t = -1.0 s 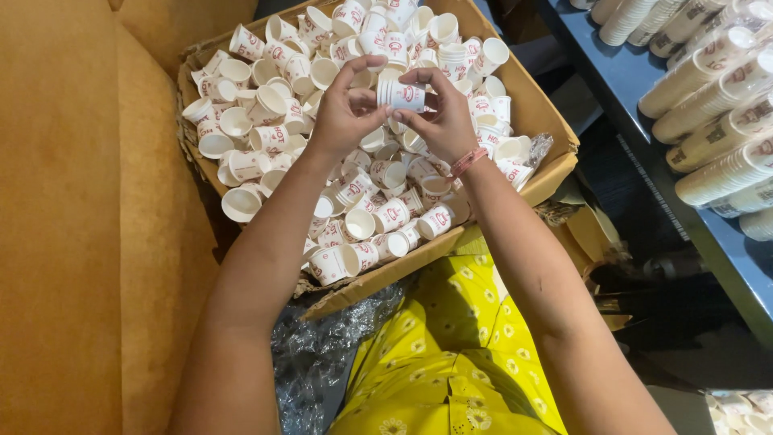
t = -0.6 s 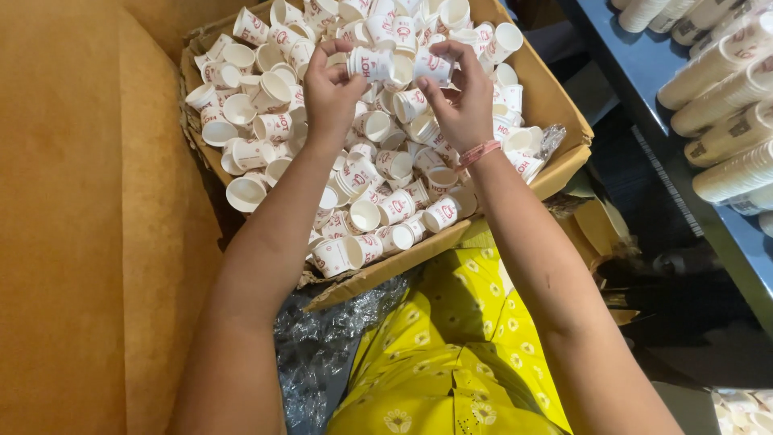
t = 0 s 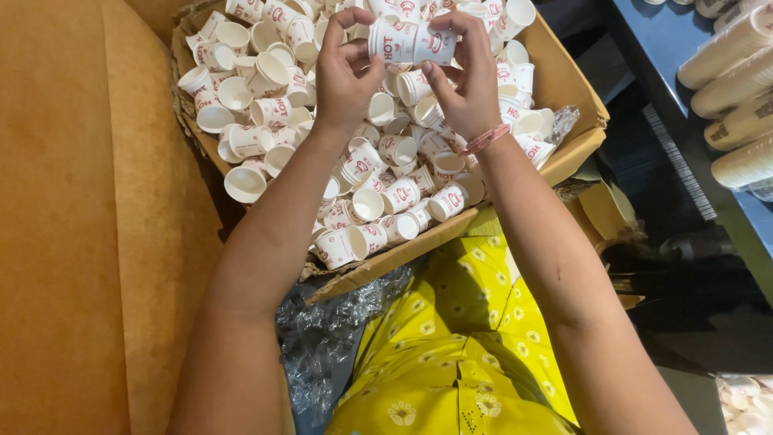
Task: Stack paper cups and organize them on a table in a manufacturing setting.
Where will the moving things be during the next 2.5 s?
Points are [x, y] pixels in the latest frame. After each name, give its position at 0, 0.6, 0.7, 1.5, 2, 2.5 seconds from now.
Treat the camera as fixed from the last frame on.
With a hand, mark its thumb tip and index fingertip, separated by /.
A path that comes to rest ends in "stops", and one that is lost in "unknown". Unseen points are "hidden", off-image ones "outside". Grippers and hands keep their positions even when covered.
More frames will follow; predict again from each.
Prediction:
short stack of white paper cups: [393, 40] [394, 36] [409, 46] [362, 39] [393, 36] [400, 53]
white paper cup with red print: hidden hidden hidden [404, 134] [451, 39] [439, 49]
left hand: [382, 57]/[367, 17] [384, 55]/[361, 11] [393, 60]/[373, 10] [361, 43]/[340, 29] [388, 50]/[363, 21] [402, 66]/[385, 33]
right hand: [422, 65]/[434, 23] [430, 61]/[444, 21] [428, 69]/[435, 26] [402, 159]/[393, 136] [435, 59]/[508, 1] [421, 64]/[453, 22]

